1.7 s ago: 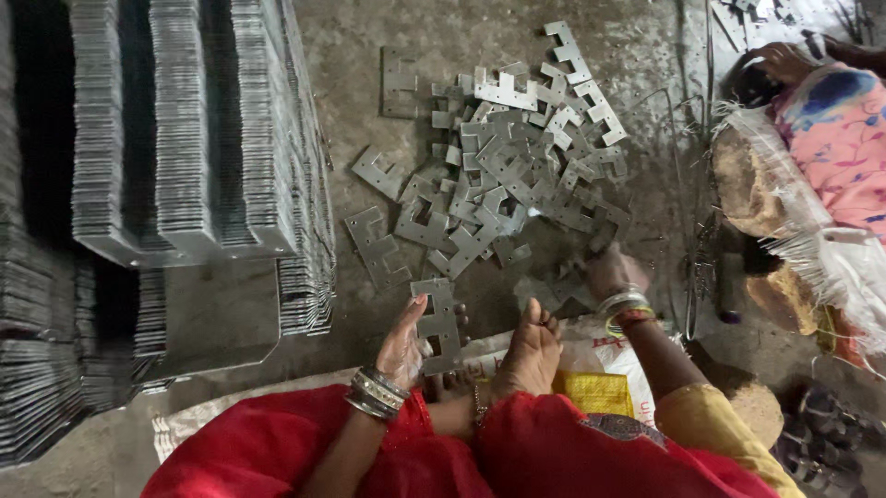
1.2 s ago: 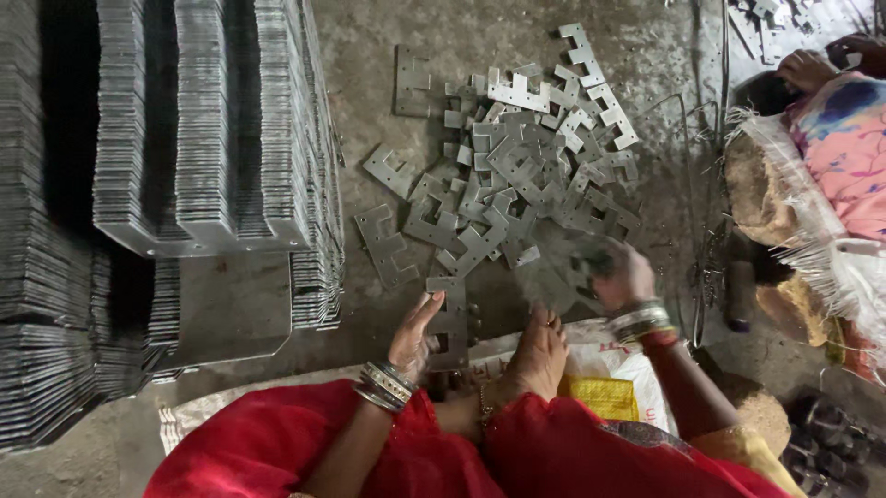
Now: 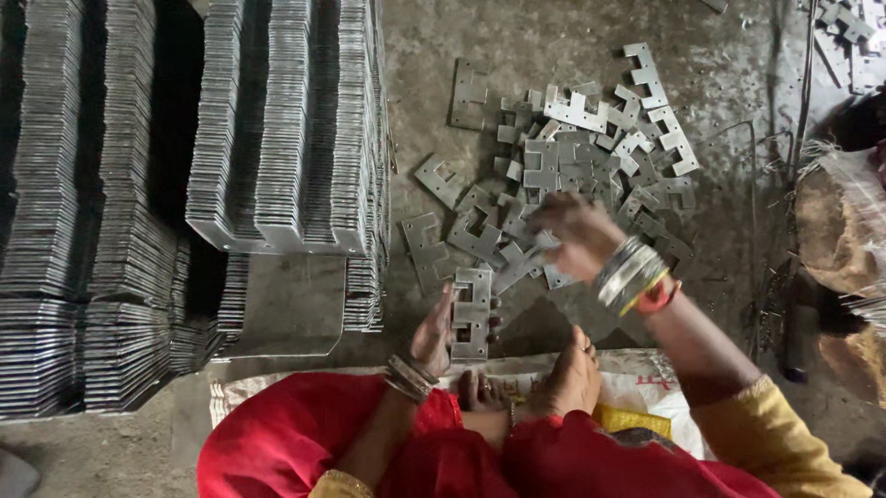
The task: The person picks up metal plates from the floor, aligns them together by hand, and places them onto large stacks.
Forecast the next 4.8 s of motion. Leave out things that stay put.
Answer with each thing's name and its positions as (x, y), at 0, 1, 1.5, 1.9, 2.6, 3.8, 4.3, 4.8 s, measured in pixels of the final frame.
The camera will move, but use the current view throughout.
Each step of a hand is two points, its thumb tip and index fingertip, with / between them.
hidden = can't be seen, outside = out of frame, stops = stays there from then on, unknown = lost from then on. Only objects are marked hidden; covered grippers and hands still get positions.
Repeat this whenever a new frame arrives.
bundle of E-shaped metal plates: (472, 314) (445, 314) (454, 314) (447, 317) (450, 321) (437, 325) stops
left hand: (445, 289)/(480, 288) (405, 284)/(451, 278) (403, 291)/(439, 288) (408, 287)/(459, 291) (420, 288)/(441, 274) (395, 288)/(436, 286) (414, 298)/(433, 286) (417, 297)/(433, 292)
right hand: (545, 256)/(535, 229) (494, 265)/(486, 237) (501, 271)/(495, 253) (539, 257)/(541, 226) (563, 271)/(578, 249) (518, 268)/(513, 231) (510, 260)/(508, 230) (510, 268)/(498, 234)

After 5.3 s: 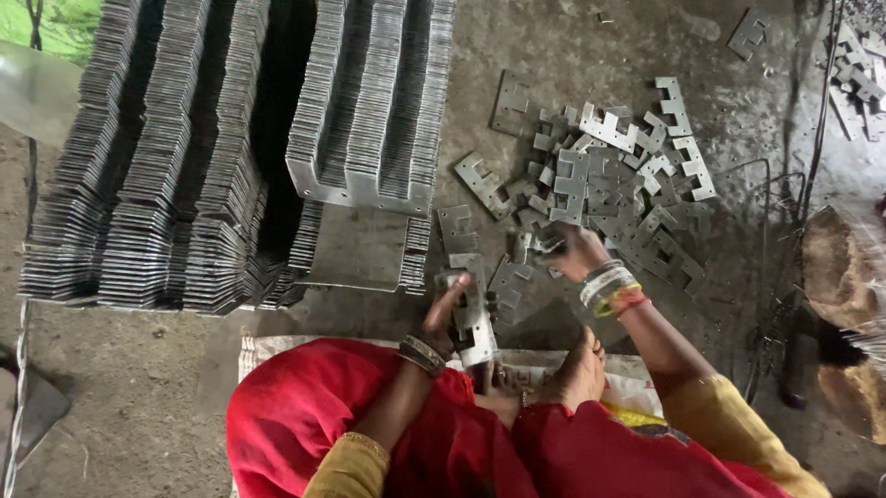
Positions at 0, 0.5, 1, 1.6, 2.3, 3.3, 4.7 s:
bundle of E-shaped metal plates: (472, 311) (470, 309) (468, 305) (464, 301) (471, 313) (487, 309) (511, 271)
left hand: (463, 277)/(477, 279) (461, 282)/(471, 272) (452, 298)/(455, 265) (445, 267)/(467, 262) (453, 276)/(475, 284) (469, 266)/(494, 275) (488, 243)/(518, 253)
right hand: (557, 263)/(544, 234) (563, 260)/(562, 223) (540, 289)/(530, 273) (534, 294)/(514, 280) (502, 252)/(505, 232) (558, 260)/(560, 240) (584, 202)/(609, 181)

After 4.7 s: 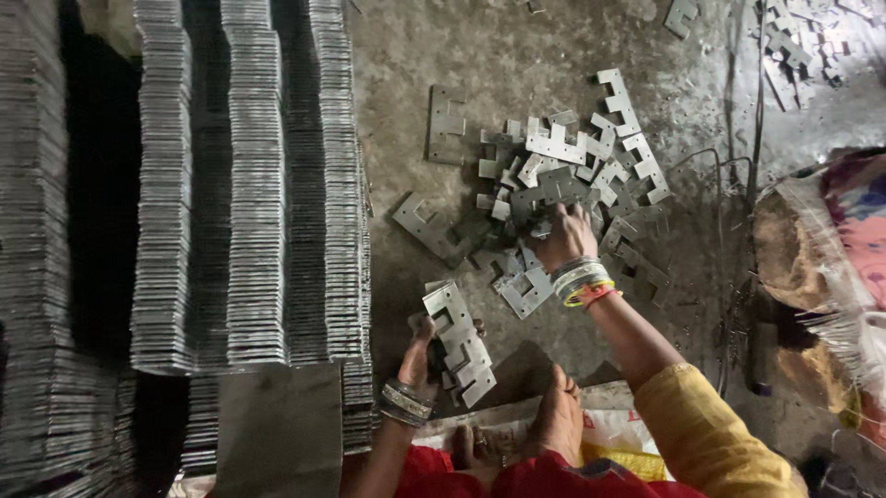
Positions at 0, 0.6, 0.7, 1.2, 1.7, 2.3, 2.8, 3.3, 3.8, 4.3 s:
bundle of E-shaped metal plates: (460, 343) (464, 344) (466, 342) (463, 348) (464, 348) (464, 347) (453, 332) (453, 334) (444, 330) (461, 330)
left hand: (428, 318)/(464, 315) (446, 324)/(455, 311) (449, 327)/(459, 313) (451, 326)/(460, 328) (445, 328)/(458, 328) (439, 328)/(458, 325) (417, 320)/(438, 318) (420, 321)/(444, 322) (421, 314)/(454, 323) (431, 324)/(449, 317)
right hand: (526, 239)/(550, 211) (552, 281)/(545, 266) (534, 307)/(529, 282) (557, 265)/(559, 233) (556, 253)/(567, 243) (533, 265)/(537, 255) (575, 238)/(600, 219) (555, 260)/(556, 253) (583, 313)/(569, 282) (551, 321)/(529, 310)

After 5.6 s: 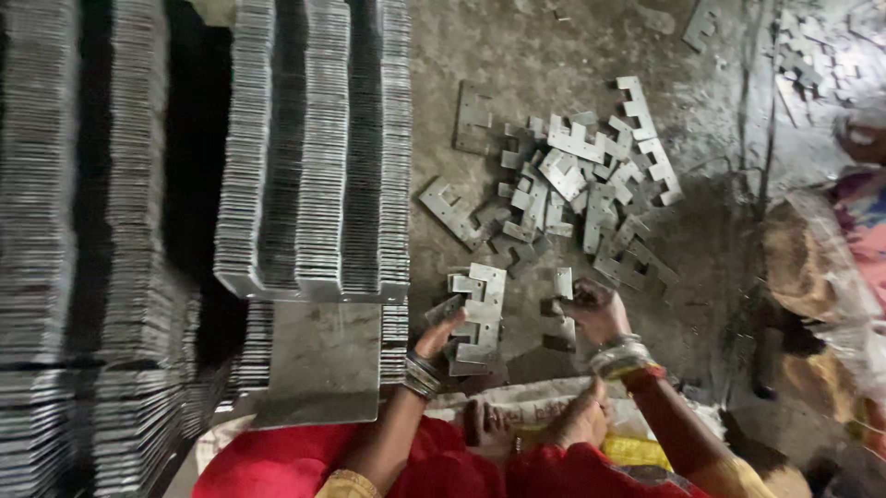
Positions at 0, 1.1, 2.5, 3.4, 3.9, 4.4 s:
bundle of E-shaped metal plates: (476, 318) (519, 354) (519, 329) (453, 307) (355, 242) (341, 245)
left hand: (462, 311)/(482, 316) (529, 352)/(499, 314) (478, 356)/(490, 294) (392, 426)/(378, 345) (283, 323)/(140, 188) (311, 316)/(122, 183)
right hand: (562, 305)/(570, 291) (535, 369)/(548, 324) (537, 351)/(549, 317) (505, 353)/(535, 265) (406, 309)/(460, 210) (406, 317)/(446, 200)

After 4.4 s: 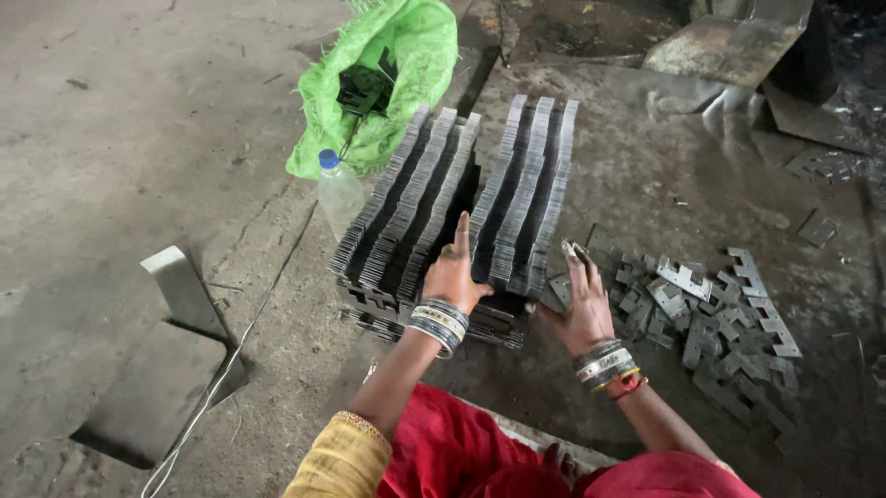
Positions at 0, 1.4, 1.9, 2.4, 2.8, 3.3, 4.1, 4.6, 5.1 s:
bundle of E-shaped metal plates: (511, 271) (502, 280) (502, 284) (494, 285) stops
E-shaped metal plate: (573, 311) (573, 311) (573, 311) (573, 311) (573, 311) (573, 311) (565, 304) (576, 302) (604, 346)
shiny E-shaped metal plate: (775, 326) (775, 326) (775, 326) (775, 326) (775, 326) (775, 326) (750, 327) hidden hidden
dark E-shaped metal plate: (766, 412) (766, 412) (766, 412) (766, 412) (787, 403) (766, 389) hidden hidden hidden
left hand: (489, 292)/(457, 212) (525, 320)/(510, 315) (528, 321)/(519, 310) (525, 321)/(519, 309) (573, 414)/(570, 404) (594, 373)/(584, 360) (586, 318)/(560, 300) (587, 312)/(560, 294) (600, 317)/(598, 316)
right hand: (534, 308)/(568, 246) (525, 319)/(506, 268) (532, 319)/(524, 264) (707, 402)/(721, 388) (739, 414)/(738, 382) (762, 380)/(758, 362) (763, 339)/(762, 339) (735, 401)/(740, 384) (731, 390)/(732, 377)

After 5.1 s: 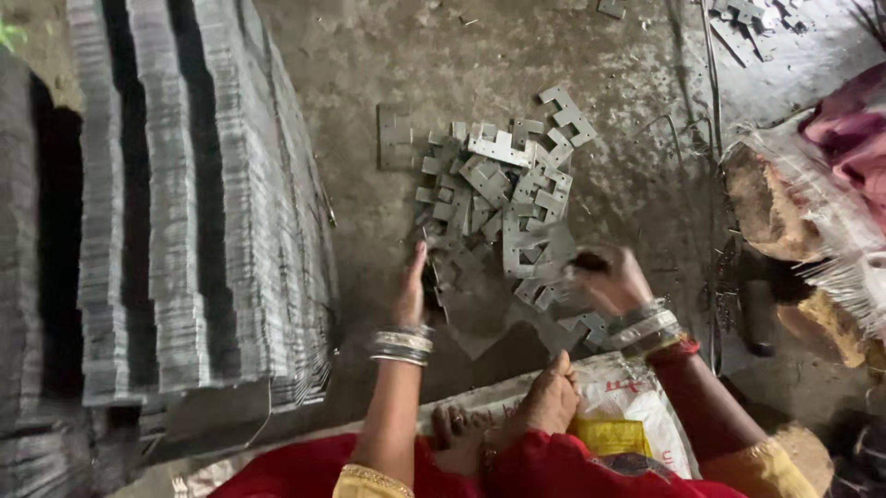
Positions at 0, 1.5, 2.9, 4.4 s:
left hand: (415, 251)/(416, 238) (455, 320)/(466, 316) (407, 308)/(446, 306) (429, 308)/(459, 314)
right hand: (573, 269)/(571, 249) (561, 227)/(584, 221) (492, 294)/(510, 251) (579, 280)/(593, 246)

